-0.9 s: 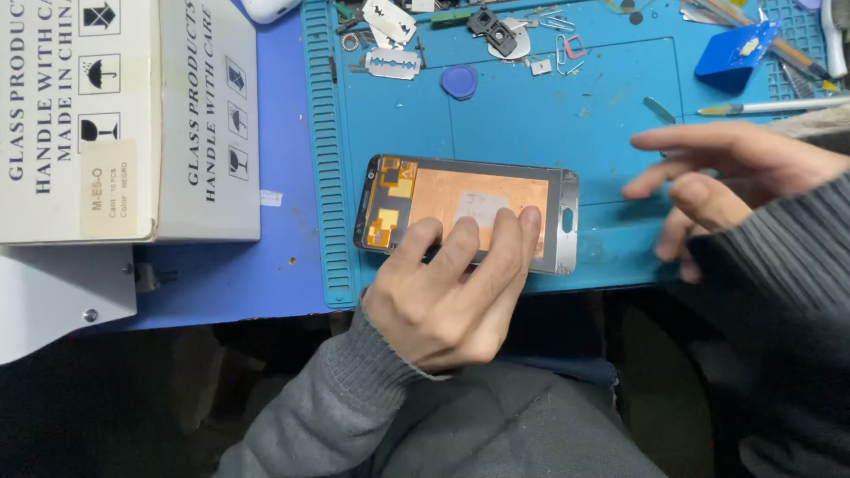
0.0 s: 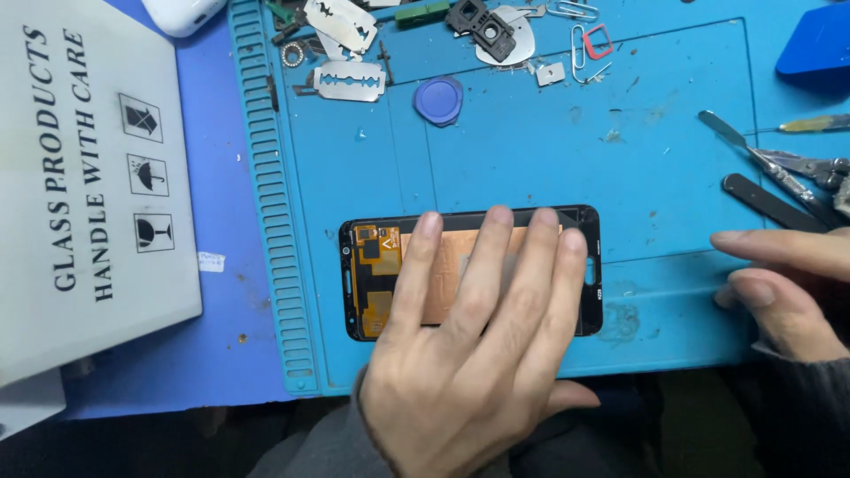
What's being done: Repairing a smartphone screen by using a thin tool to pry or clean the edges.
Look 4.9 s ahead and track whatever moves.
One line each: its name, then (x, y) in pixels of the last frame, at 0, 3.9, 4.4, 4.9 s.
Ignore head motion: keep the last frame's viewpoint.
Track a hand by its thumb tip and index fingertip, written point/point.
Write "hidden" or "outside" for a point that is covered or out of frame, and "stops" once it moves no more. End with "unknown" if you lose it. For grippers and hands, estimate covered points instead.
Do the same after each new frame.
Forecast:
smartphone screen panel with copper backing: (471, 274) (451, 269) (434, 265) (453, 276)
black tweezers with silver tips: (784, 212) (776, 266) (746, 262) (701, 257)
left hand: (639, 398)/(577, 237) (553, 341)/(522, 204) (525, 275)/(508, 202) (564, 330)/(521, 212)
right hand: (737, 270)/(722, 233) (748, 284)/(734, 245) unknown

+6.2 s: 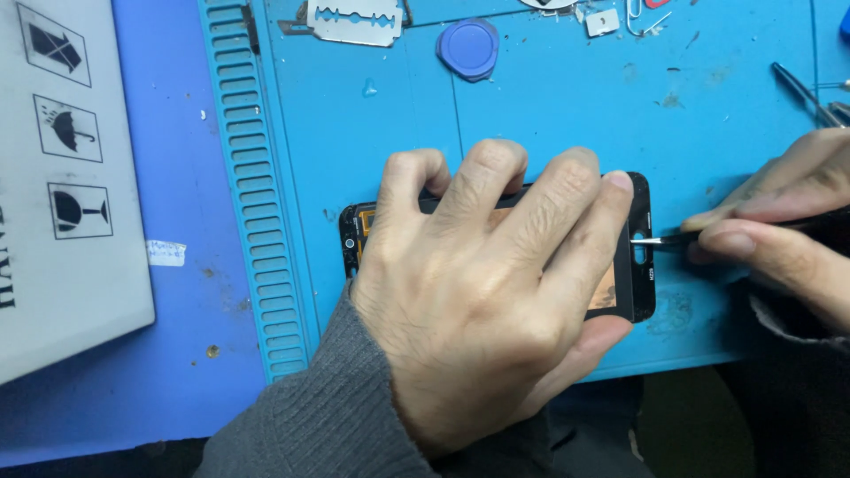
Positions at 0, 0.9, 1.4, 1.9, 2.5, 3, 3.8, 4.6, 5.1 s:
smartphone screen panel with copper backing: (498, 259) (499, 259) (501, 259) (504, 262) (526, 349) (529, 316) (543, 320) (562, 352) (529, 292)
black tweezers with silver tips: (764, 226) (761, 222) (767, 221) (772, 219) (767, 290) (798, 213) (829, 194) (832, 189) outside
left hand: (623, 343)/(614, 175) (622, 339)/(618, 174) (629, 337)/(622, 170) (632, 337)/(625, 177) (611, 272)/(628, 287) (645, 210)/(673, 222) (734, 246)/(693, 197) unknown
right hand: (720, 235)/(732, 212) (714, 230)/(729, 213) (706, 230)/(727, 212) (704, 220)/(708, 219) (662, 306)/(699, 308) (679, 239)/(710, 237) (694, 227)/(734, 225) (694, 217)/(726, 216) (711, 216)/(756, 217)

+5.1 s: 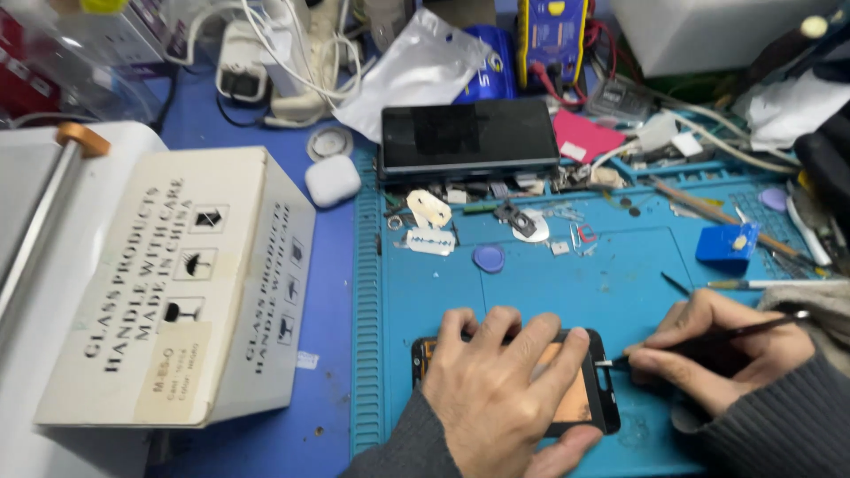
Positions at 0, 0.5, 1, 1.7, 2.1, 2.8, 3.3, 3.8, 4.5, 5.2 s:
smartphone screen panel with copper backing: (514, 382) (508, 365) (506, 372) stops
black tweezers with silver tips: (704, 340) (691, 333) (674, 349) stops
left hand: (595, 435)/(579, 335) (597, 418)/(571, 317) (590, 425)/(565, 326) stops
right hand: (632, 354)/(656, 356) (629, 338)/(665, 337) (626, 350)/(657, 343) (626, 347)/(649, 351) (623, 343)/(636, 353) (619, 347)/(649, 352) (620, 342)/(651, 347) (619, 353)/(654, 347) (617, 342)/(657, 343) (623, 340)/(646, 356)

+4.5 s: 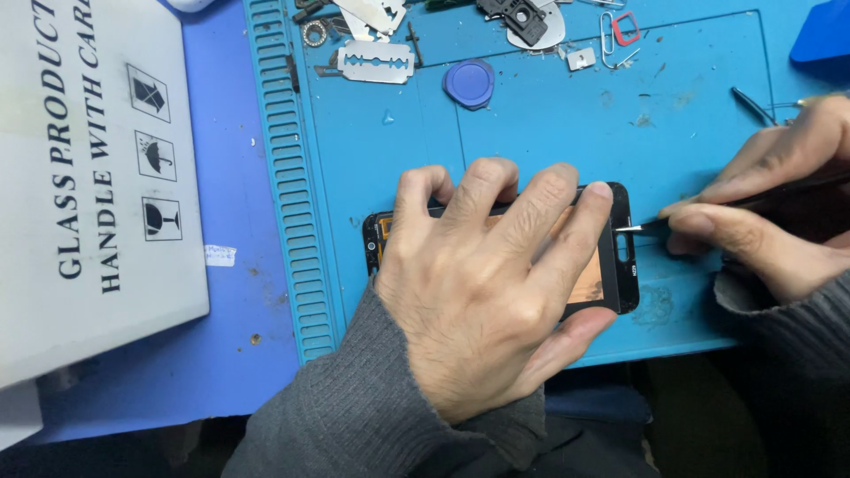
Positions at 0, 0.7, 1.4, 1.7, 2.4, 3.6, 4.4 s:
right hand: (663, 201)/(728, 199) (673, 198)/(705, 218) (668, 200)/(687, 222) (673, 206)/(669, 215) (666, 204)/(705, 214) (664, 215)/(725, 204) (666, 213)/(718, 207)

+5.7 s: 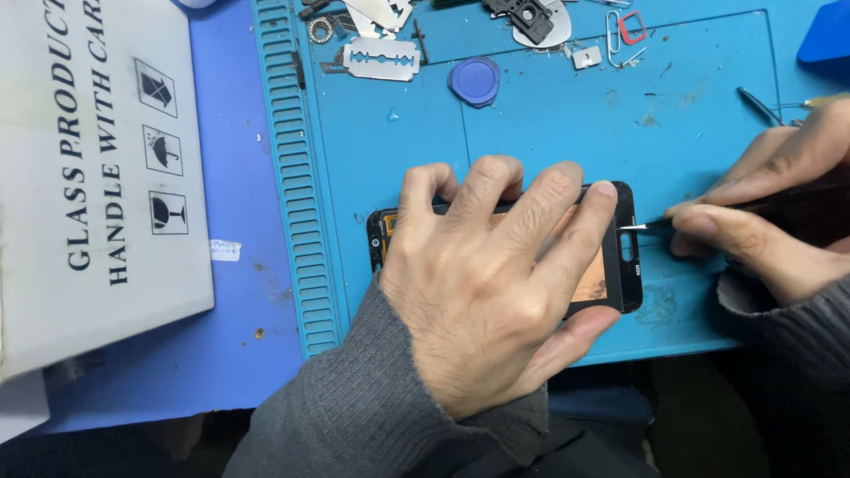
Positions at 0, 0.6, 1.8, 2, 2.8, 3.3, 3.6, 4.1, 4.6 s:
right hand: (669, 200)/(696, 227) (673, 193)/(687, 218) (665, 210)/(687, 225) (664, 206)/(690, 230) (675, 198)/(678, 215) (682, 189)/(686, 216) (679, 193)/(677, 213) (669, 198)/(685, 219) (671, 202)/(672, 207)

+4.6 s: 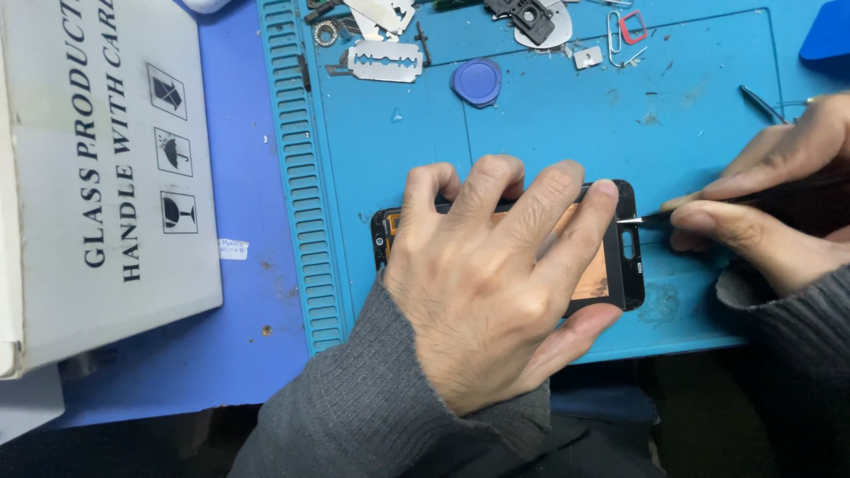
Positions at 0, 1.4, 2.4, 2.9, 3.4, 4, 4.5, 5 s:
right hand: (673, 200)/(674, 205) (674, 189)/(681, 223) (665, 188)/(714, 208) (663, 196)/(728, 197) (682, 180)/(694, 209) (675, 195)/(680, 216) (686, 199)/(681, 213) (675, 189)/(680, 217)

